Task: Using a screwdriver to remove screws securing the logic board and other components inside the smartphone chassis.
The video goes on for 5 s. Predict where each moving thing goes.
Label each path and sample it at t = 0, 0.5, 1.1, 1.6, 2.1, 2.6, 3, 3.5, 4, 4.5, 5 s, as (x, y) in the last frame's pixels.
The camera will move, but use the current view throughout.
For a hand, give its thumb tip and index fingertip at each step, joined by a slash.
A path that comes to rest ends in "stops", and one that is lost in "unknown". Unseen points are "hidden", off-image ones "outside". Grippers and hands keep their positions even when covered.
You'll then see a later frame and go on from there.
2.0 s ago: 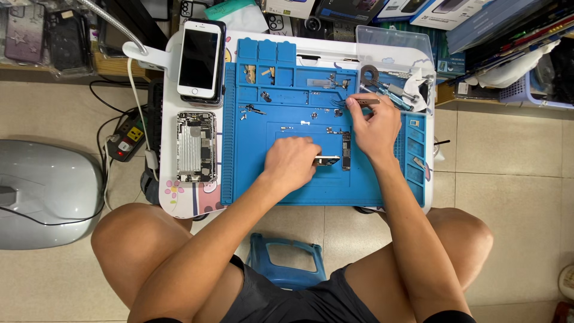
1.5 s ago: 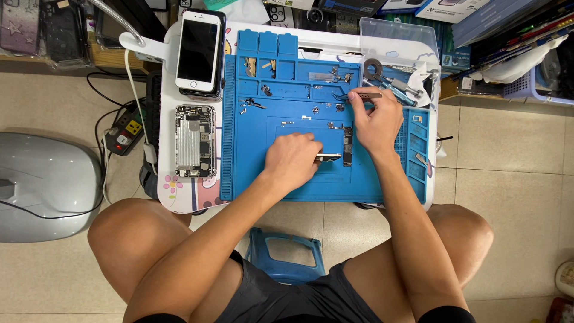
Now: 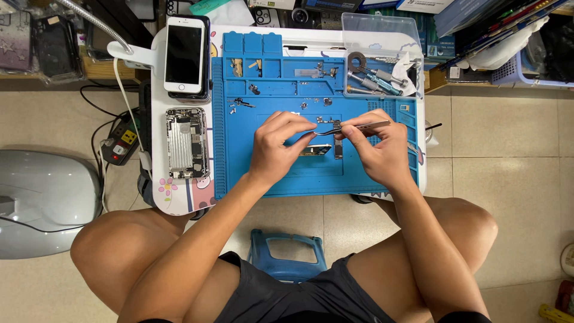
curved metal tweezers: (355, 128) (353, 129) (365, 122) (357, 140) (346, 150) (343, 151) (342, 152) (343, 152) (346, 150) (351, 141) (349, 142)
right hand: (343, 126)/(339, 127) (342, 128)/(337, 130) (359, 118)/(352, 124) (343, 135)/(339, 136) (338, 141)/(331, 146) (336, 144)/(328, 148) (336, 144)/(327, 148) (336, 145)/(328, 149) (336, 144)/(329, 148) (341, 136)/(334, 138) (339, 137)/(332, 138)

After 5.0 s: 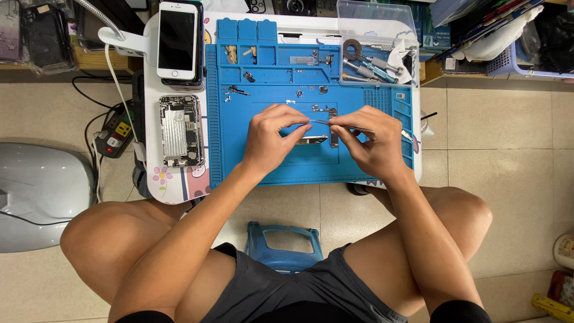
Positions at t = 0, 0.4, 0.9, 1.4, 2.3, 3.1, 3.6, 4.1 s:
curved metal tweezers: (344, 127) (343, 127) (362, 157) (328, 158) stops
right hand: (334, 122)/(327, 123) (332, 123)/(327, 122) (348, 151)/(347, 148) (323, 153)/(320, 149) stops

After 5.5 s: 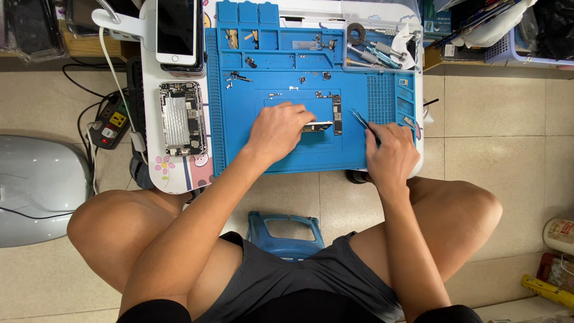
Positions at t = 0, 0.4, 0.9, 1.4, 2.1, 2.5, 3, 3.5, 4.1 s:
precision screwdriver: (382, 48) (382, 48) (388, 46) (418, 81) (400, 81) (348, 100) (312, 113) stops
opened smartphone with raised screen: (313, 127) (310, 126) (310, 126) (310, 122) (309, 118) (310, 119) (305, 119) stops
left hand: (299, 127)/(310, 120) (294, 124)/(304, 124) (296, 128)/(303, 125) (297, 126)/(299, 124) (293, 123)/(297, 121) (295, 125)/(297, 123) (295, 125)/(295, 121) stops
right hand: (370, 130)/(371, 125) (395, 69)/(393, 67) (394, 60)/(395, 56) (410, 86)/(410, 78) (390, 78)/(390, 81) (333, 103)/(335, 106) (310, 115)/(312, 115) stops

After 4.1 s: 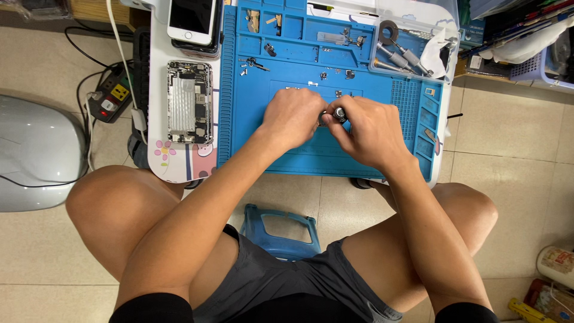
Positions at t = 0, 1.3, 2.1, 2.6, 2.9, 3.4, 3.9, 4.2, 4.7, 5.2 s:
left hand: (314, 120)/(308, 117) (314, 124)/(310, 119) (312, 122)/(311, 120) (311, 123)/(310, 120) (311, 123)/(310, 120) (310, 122)/(312, 119) (302, 129)/(306, 125) (303, 136)/(309, 129) (304, 136)/(312, 129) (303, 136)/(314, 131)

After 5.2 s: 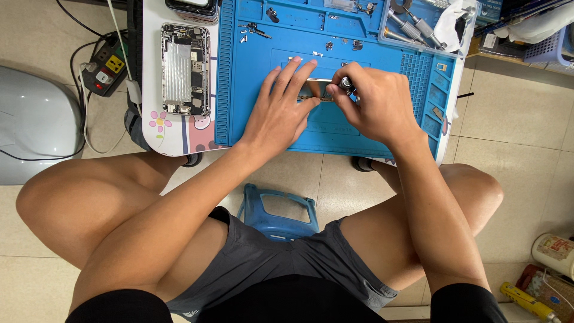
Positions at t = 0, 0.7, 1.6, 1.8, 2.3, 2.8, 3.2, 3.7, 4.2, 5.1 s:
precision screwdriver: (343, 85) (355, 82) (357, 101) stops
left hand: (305, 108)/(316, 103) (307, 108)/(314, 103) (320, 118)/(314, 113) (322, 119)/(314, 112) (320, 117)/(315, 114) (321, 119)/(316, 116) (322, 118)/(317, 116) (325, 116)/(318, 115) stops
right hand: (333, 85)/(340, 83) (345, 81)/(347, 83) (354, 96)/(355, 100) (353, 97)/(355, 100) (352, 98)/(354, 100) (353, 98)/(355, 102) (354, 97)/(354, 102) (355, 96)/(355, 100) stops

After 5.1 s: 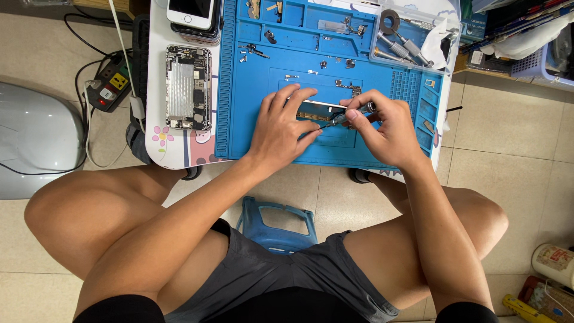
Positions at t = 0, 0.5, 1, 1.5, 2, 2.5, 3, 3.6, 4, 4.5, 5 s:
precision screwdriver: (350, 115) (351, 114) (351, 112) (353, 104) (340, 108) (340, 106) (339, 106) (338, 107) (339, 106) (338, 106) (331, 105)
left hand: (320, 128)/(314, 129) (320, 129)/(314, 129) (316, 130)/(312, 126) (310, 131)/(311, 123) stops
right hand: (350, 109)/(348, 112) (349, 109)/(349, 113) (350, 107)/(349, 111) (343, 98)/(346, 106) (331, 104)/(334, 108) (329, 104)/(333, 108) (329, 103)/(332, 107) (329, 104)/(332, 108) (329, 103)/(332, 108) (328, 103)/(331, 100) (326, 95)/(324, 95)

